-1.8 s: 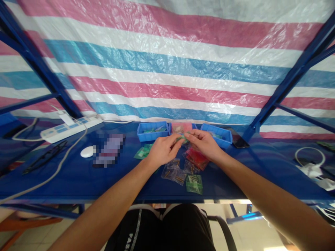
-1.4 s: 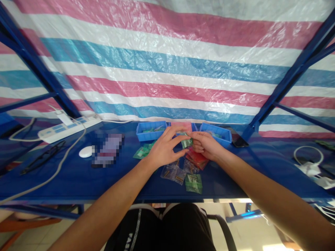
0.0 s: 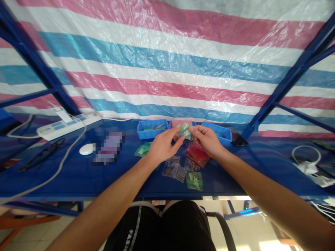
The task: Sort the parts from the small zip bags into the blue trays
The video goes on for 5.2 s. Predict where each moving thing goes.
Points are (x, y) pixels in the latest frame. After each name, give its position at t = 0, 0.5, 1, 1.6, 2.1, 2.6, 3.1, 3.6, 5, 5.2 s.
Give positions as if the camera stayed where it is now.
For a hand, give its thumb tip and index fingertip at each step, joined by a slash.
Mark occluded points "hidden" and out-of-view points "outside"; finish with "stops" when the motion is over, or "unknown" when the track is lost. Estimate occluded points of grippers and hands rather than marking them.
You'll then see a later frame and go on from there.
small green zip bag: (185, 130) (189, 127) (192, 123) (198, 121) (189, 125) (188, 128) (181, 122) (178, 136) (166, 115) hidden
left hand: (185, 139)/(183, 134) (189, 157)/(193, 149) (185, 151)/(187, 151) (185, 151)/(187, 151) (185, 145)/(186, 138) (184, 144)/(188, 131) (184, 144)/(184, 121) (182, 142)/(181, 119) (168, 128)/(168, 118) (170, 132)/(167, 124)
right hand: (191, 129)/(193, 136) (194, 125)/(200, 133) (196, 123)/(200, 130) (197, 124)/(199, 126) (190, 128)/(194, 135) (187, 134)/(188, 139) (184, 136)/(186, 140) (184, 136)/(185, 140) (189, 130)/(188, 134) (189, 130)/(187, 135)

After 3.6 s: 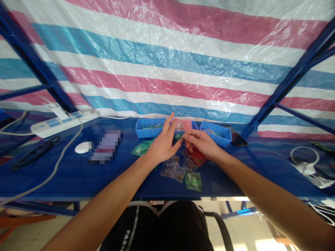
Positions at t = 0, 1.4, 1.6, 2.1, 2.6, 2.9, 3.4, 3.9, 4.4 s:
small green zip bag: (177, 135) (165, 114) hidden hidden hidden hidden hidden hidden hidden
left hand: (182, 141)/(181, 118) (167, 127)/(168, 116) (170, 131)/(166, 123) (171, 133)/(170, 127) (175, 134)/(177, 133) (178, 136)/(180, 136) stops
right hand: (184, 136)/(185, 140) (189, 129)/(187, 134) (189, 130)/(186, 134) (180, 142)/(182, 141) (183, 151)/(176, 149) (182, 151)/(177, 149) (184, 149)/(178, 151) (178, 161)/(171, 157) (180, 156)/(173, 158)

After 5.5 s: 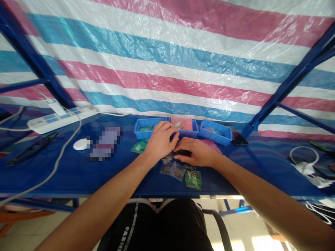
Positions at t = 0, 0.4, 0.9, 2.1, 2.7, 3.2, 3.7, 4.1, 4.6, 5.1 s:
small clear zip bag of parts: (176, 157) (176, 156) (178, 156) (184, 134) (182, 133) (182, 135) stops
left hand: (178, 134)/(180, 134) (178, 134)/(180, 134) (179, 134)/(180, 135) (183, 135)/(187, 126) (187, 141)/(189, 127) (185, 141)/(190, 129) (186, 141)/(190, 131) (186, 143)/(191, 132) (185, 142)/(191, 131) (184, 141)/(190, 132)
right hand: (177, 159)/(173, 155) (178, 157)/(174, 156) (180, 155)/(176, 158) (186, 133)/(187, 129) (187, 132)/(187, 129) (186, 134)/(186, 131) (185, 136)/(186, 132) (185, 135)/(187, 131) (187, 132)/(187, 131) (187, 132)/(187, 131)

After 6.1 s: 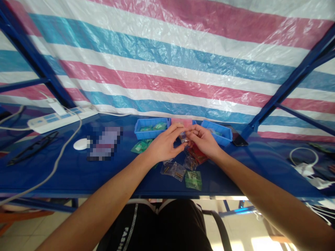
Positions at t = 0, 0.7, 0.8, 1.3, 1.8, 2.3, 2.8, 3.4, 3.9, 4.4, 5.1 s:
small clear zip bag of parts: (184, 138) (183, 137) (184, 137) (183, 134) (184, 131) (182, 127) (181, 128) (204, 126) hidden hidden hidden
small clear zip bag of parts: (190, 163) (190, 163) (190, 163) (190, 163) (190, 163) (190, 163) (190, 163) (190, 163) (186, 152) (182, 149) (181, 133)
left hand: (186, 144)/(191, 131) (186, 143)/(191, 131) (185, 143)/(191, 131) (185, 141)/(192, 128) (184, 138)/(190, 136) (179, 130)/(180, 127) (175, 129)/(182, 126) (191, 161)/(198, 143) (188, 153)/(193, 153) (183, 149)/(188, 148) (183, 136)/(187, 127)
right hand: (186, 134)/(187, 133) (186, 134)/(186, 134) (185, 134)/(186, 134) (186, 135)/(184, 131) (189, 130)/(187, 125) (190, 127)/(184, 130) (187, 132)/(185, 130) (206, 126)/(203, 127) (200, 123)/(200, 128) (191, 130)/(191, 135) (184, 138)/(183, 131)

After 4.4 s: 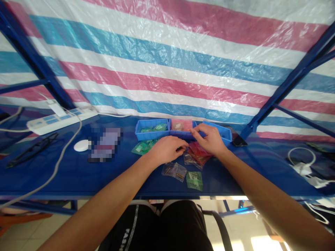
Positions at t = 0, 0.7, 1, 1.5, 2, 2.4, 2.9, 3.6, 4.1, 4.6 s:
small clear zip bag of parts: (184, 150) (183, 134) (186, 137) (186, 134) (185, 135) (188, 139) (186, 135) stops
left hand: (184, 150)/(189, 149) (184, 137)/(188, 128) (188, 144)/(194, 134) (184, 136)/(188, 132) (188, 142)/(189, 129) (185, 140)/(190, 138) (185, 138)/(188, 134) (184, 138)/(187, 135) (187, 141)/(193, 127) (186, 142)/(192, 135)
right hand: (192, 131)/(192, 136) (185, 139)/(184, 132) (190, 133)/(188, 129) (190, 131)/(186, 134) (188, 133)/(187, 132) (189, 132)/(187, 133) (189, 132)/(186, 138) (187, 135)/(183, 140) (187, 134)/(187, 140) (185, 138)/(185, 137)

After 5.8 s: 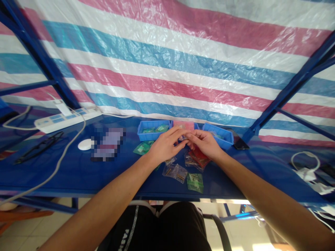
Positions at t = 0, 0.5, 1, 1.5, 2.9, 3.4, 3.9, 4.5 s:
left hand: (186, 141)/(191, 134) (186, 141)/(193, 138) (186, 140)/(192, 140) (185, 141)/(191, 143) (186, 142)/(192, 141) (188, 143)/(193, 142) (185, 140)/(190, 137) (185, 144)/(186, 145)

